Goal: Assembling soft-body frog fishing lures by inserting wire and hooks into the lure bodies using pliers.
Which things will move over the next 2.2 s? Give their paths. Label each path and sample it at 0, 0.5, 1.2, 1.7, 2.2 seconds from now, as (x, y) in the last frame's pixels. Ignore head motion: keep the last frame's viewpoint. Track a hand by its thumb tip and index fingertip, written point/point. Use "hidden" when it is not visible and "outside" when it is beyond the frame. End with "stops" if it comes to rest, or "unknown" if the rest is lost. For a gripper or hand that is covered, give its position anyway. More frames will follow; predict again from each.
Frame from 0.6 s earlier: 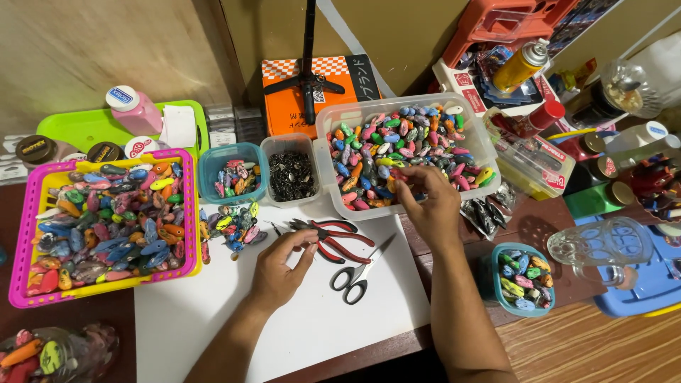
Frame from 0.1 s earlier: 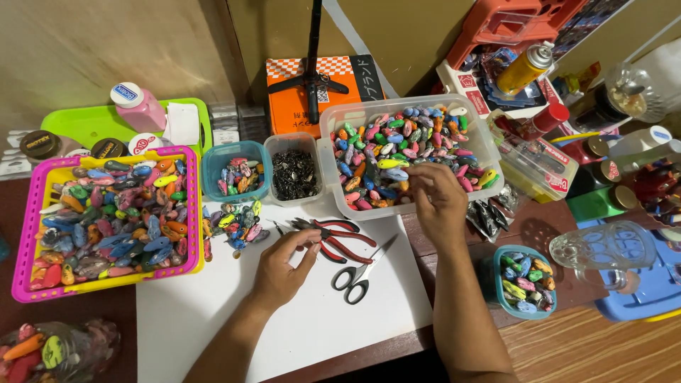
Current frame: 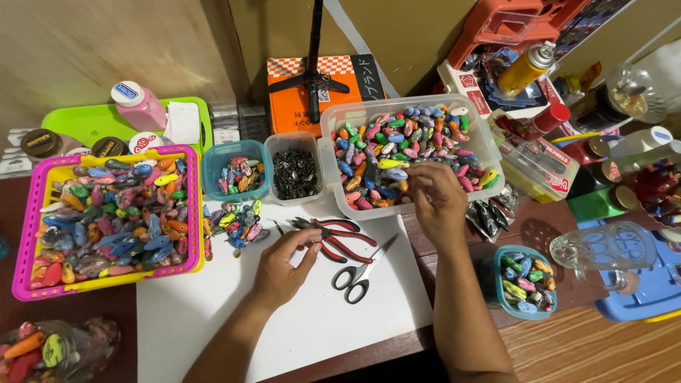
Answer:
light blue frog lure body: hidden hidden hidden (344, 224) (311, 238)
left hand: (319, 246)/(321, 233) (319, 246)/(322, 234) (320, 247)/(322, 234) (312, 244)/(313, 226) (301, 237)/(306, 226)
right hand: (414, 180)/(407, 173) (393, 179)/(399, 177) (400, 181)/(392, 176) (348, 224)/(351, 214) (316, 254)/(320, 237)

